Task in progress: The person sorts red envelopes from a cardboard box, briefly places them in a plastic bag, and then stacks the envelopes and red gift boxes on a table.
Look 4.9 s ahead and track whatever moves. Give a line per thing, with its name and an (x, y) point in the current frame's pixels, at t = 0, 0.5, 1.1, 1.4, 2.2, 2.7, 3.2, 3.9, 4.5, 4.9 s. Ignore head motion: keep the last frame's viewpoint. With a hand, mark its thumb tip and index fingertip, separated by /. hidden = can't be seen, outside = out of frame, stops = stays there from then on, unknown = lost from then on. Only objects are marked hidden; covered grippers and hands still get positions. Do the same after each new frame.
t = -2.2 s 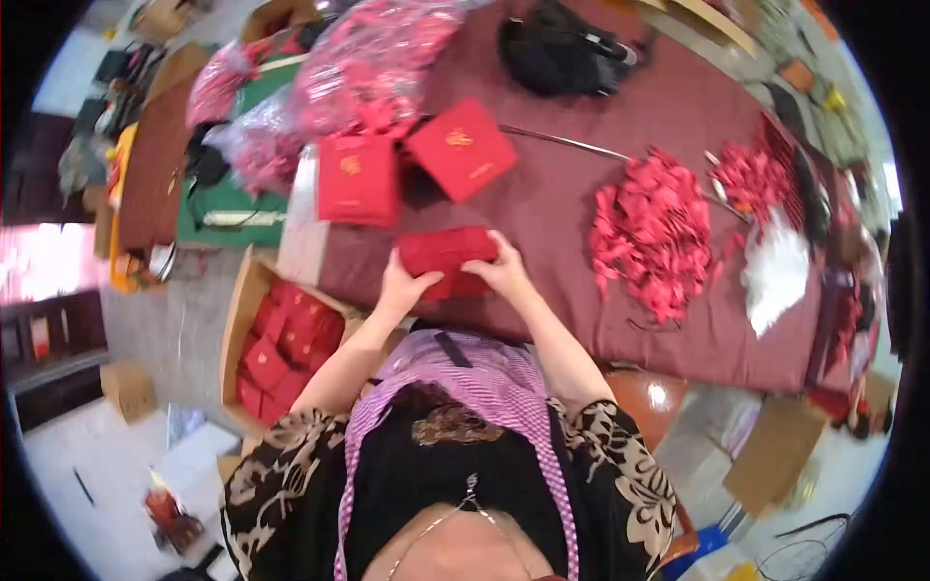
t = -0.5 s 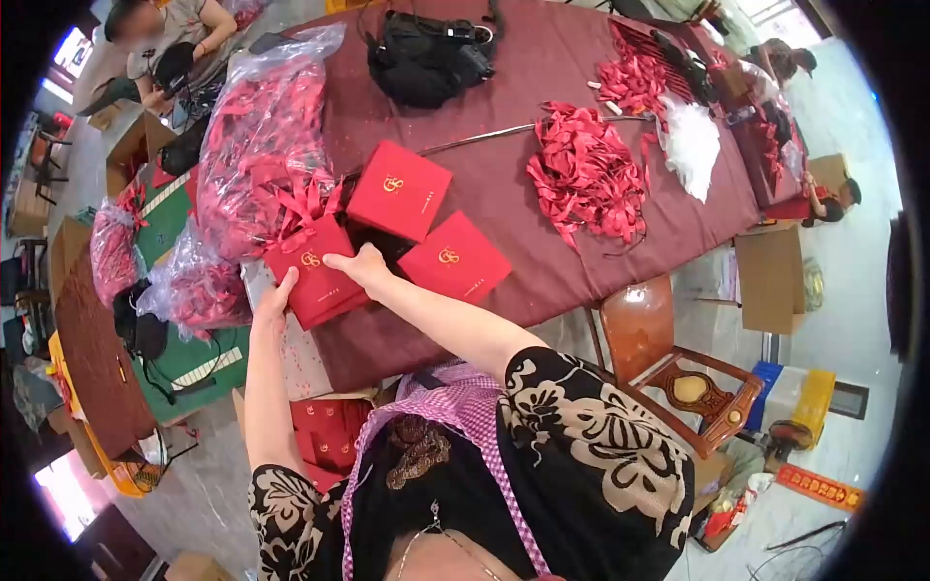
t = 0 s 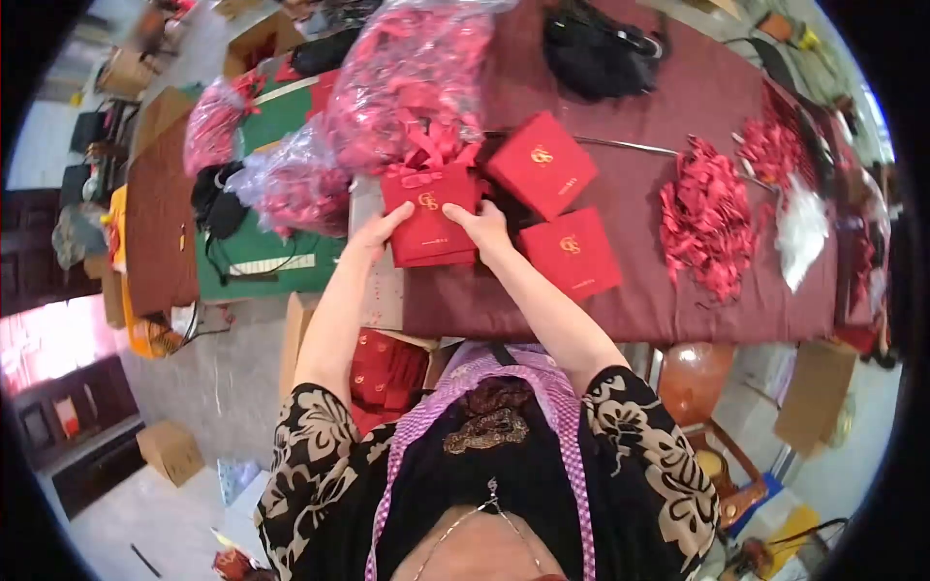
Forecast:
stack of red envelopes: (570, 256) (570, 256) (570, 256) (570, 256) (570, 256) (570, 256) (570, 256) (566, 258) (565, 253) (507, 282)
stack of red gift bags with ribbons: (430, 212) (394, 228) (403, 257) (515, 239) (773, 281) (767, 263) stops
left hand: (410, 206)/(410, 205) (383, 250)/(375, 222) (384, 271)/(368, 240) (483, 248)/(476, 225) (741, 325)/(742, 309) (708, 322)/(705, 307) (701, 328)/(699, 315) (544, 273)/(539, 280) (552, 262)/(542, 267) (484, 288)/(480, 283)
right hand: (450, 209)/(465, 203) (416, 248)/(435, 204) (421, 276)/(432, 227) (561, 256)/(549, 228) (772, 296)/(773, 291) (771, 276)/(775, 266) (780, 289)/(782, 282) (650, 270)/(639, 252) (587, 254)/(585, 248) (535, 280)/(532, 269)

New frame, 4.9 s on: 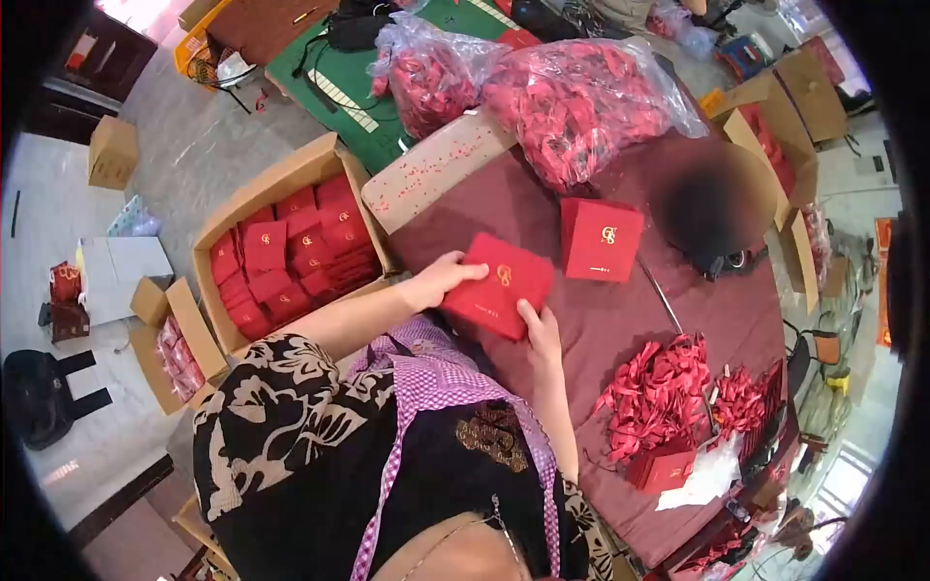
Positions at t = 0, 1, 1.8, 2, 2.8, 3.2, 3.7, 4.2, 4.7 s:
stack of red envelopes: (498, 285) (520, 201) (522, 199) (523, 198) (514, 204) stops
left hand: (490, 267)/(484, 263) (507, 192)/(485, 164) (501, 201)/(496, 165) (499, 201)/(494, 169) (350, 335)/(348, 324) (301, 413)/(306, 410) (239, 367)/(247, 368) (212, 340)/(217, 340) (228, 278)/(213, 260)
right hand: (524, 301)/(526, 293) (520, 248)/(548, 238) (501, 216)/(519, 195) (499, 216)/(517, 197) (482, 230)/(490, 212) (419, 360)/(414, 351) (304, 321)/(305, 315) (273, 253)/(285, 250) (288, 278)/(294, 275)

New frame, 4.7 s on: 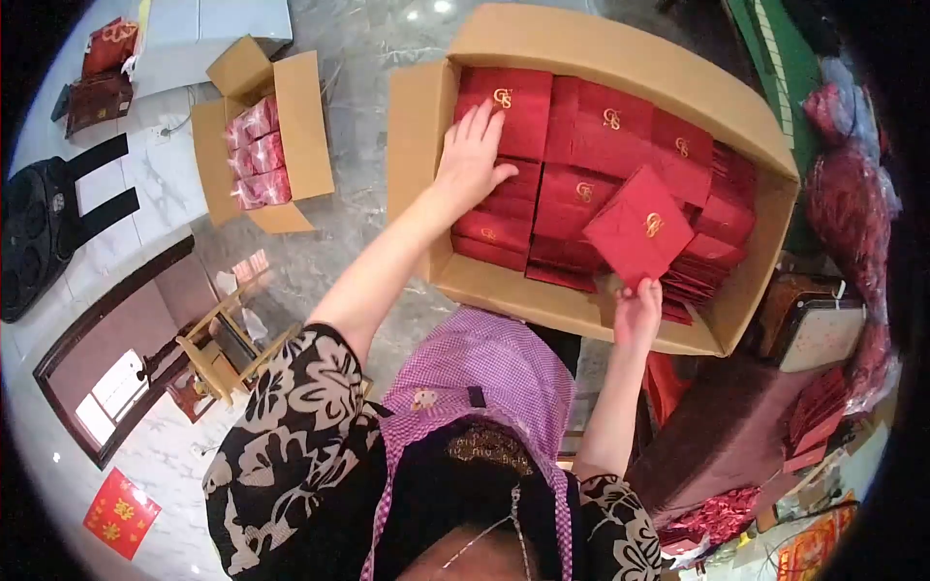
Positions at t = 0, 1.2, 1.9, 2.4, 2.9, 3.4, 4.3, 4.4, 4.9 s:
bunch of red envelopes with gold logo: (639, 227) (558, 332) (536, 367) (310, 164) (231, 53) (238, 64) outside outside (482, 33)
left hand: (512, 171)/(500, 118) (545, 393)/(565, 352) (519, 406)/(518, 368) (287, 187)/(290, 155) (193, 78)/(209, 52) (189, 91)/(214, 58) outside outside (462, 22)/(493, 17)
right hand: (646, 279)/(650, 275) (593, 352)/(594, 337) (634, 468)/(635, 456) (511, 278)/(514, 268) (426, 269)/(433, 252) (423, 351)/(433, 344) (430, 196)/(447, 197) (445, 189)/(462, 190) (499, 162)/(515, 169)

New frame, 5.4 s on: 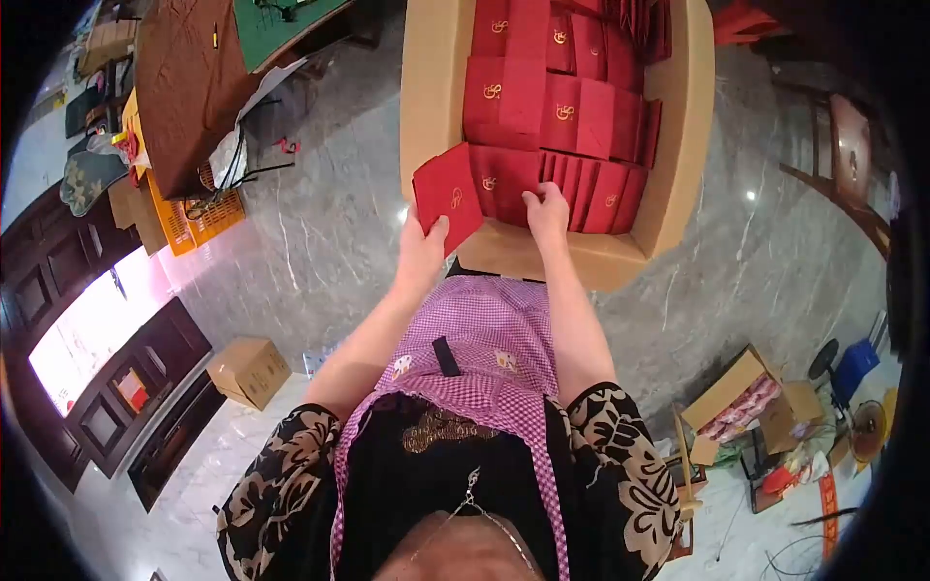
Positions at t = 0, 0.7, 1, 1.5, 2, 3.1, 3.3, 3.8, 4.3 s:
bunch of red envelopes with gold logo: (448, 198) (426, 211) (416, 217) (430, 220) (460, 202) (487, 166) (476, 163) (484, 158) (480, 168)
right hand: (525, 192)/(538, 186) (640, 217)/(648, 204) (575, 187)/(580, 173) (548, 168)/(555, 156) (545, 166)/(554, 146) (495, 190)/(508, 168) (491, 201)/(497, 173) stops

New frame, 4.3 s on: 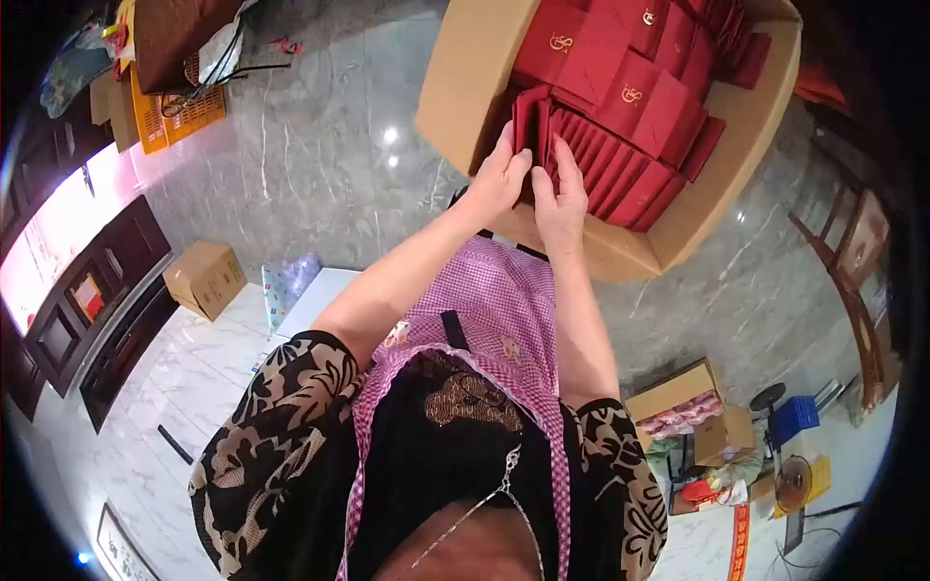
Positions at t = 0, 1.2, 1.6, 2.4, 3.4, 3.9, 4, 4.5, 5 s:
bunch of red envelopes with gold logo: (532, 128) (479, 164) (484, 156) (531, 137) (489, 170) (495, 153) (526, 149) (570, 148) (589, 166)
left hand: (525, 151)/(524, 118) (447, 168)/(447, 143) (455, 156)/(454, 132) (507, 136)/(508, 125) (469, 191)/(461, 164) (477, 172)/(468, 142) (511, 164)/(499, 130) (581, 174)/(548, 127) (589, 190)/(553, 127)
right hand: (538, 171)/(555, 138) (579, 85)/(606, 78) (574, 89)/(606, 77) (519, 209)/(535, 176) (575, 72)/(596, 66) (635, 155)/(655, 141) (622, 196)/(646, 181) (566, 202)/(589, 184) (560, 220)/(604, 193)

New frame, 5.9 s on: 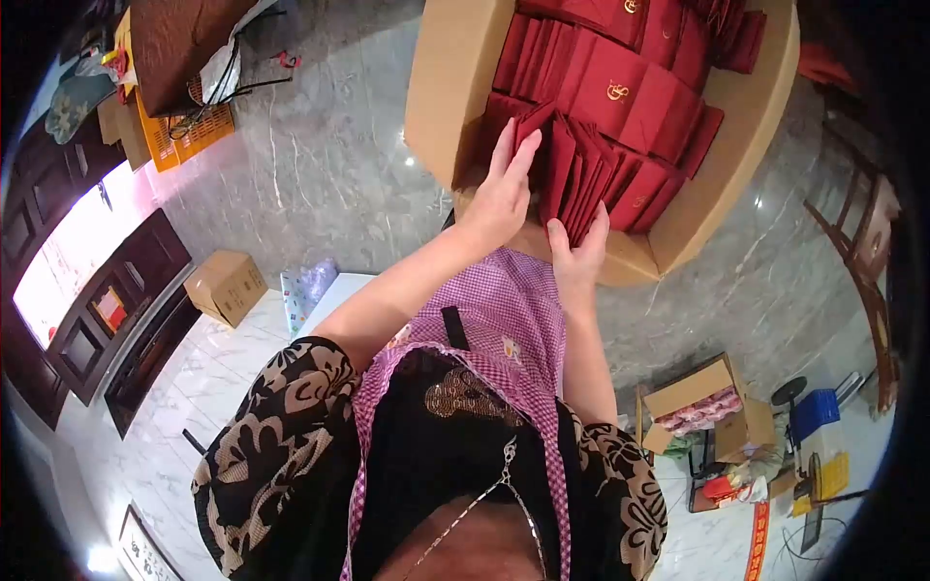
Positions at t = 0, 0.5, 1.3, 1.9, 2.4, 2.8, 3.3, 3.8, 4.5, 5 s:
bunch of red envelopes with gold logo: (570, 170) (571, 169) (573, 169) (572, 170) (563, 166) (563, 157) (544, 170) (477, 189) (459, 188) (461, 191)
red envelope with gold logo: hidden hidden hidden hidden (658, 114) (658, 114) (667, 114) (648, 106) (706, 116) (597, 95)
left hand: (527, 180)/(530, 130) (572, 201)/(548, 129) (572, 194)/(565, 143) (575, 197)/(568, 140) (547, 179)/(531, 119) (575, 197)/(525, 132) (530, 177)/(525, 146) (451, 209)/(452, 191) (428, 216)/(431, 189) (429, 215)/(433, 188)
right hand: (554, 223)/(596, 199) (547, 224)/(590, 196) (547, 225)/(590, 195) (546, 227)/(590, 194) (554, 220)/(586, 192) (548, 221)/(576, 190) (651, 136)/(673, 133) (629, 112)/(658, 113) (725, 160)/(731, 153) (627, 110)/(638, 109)

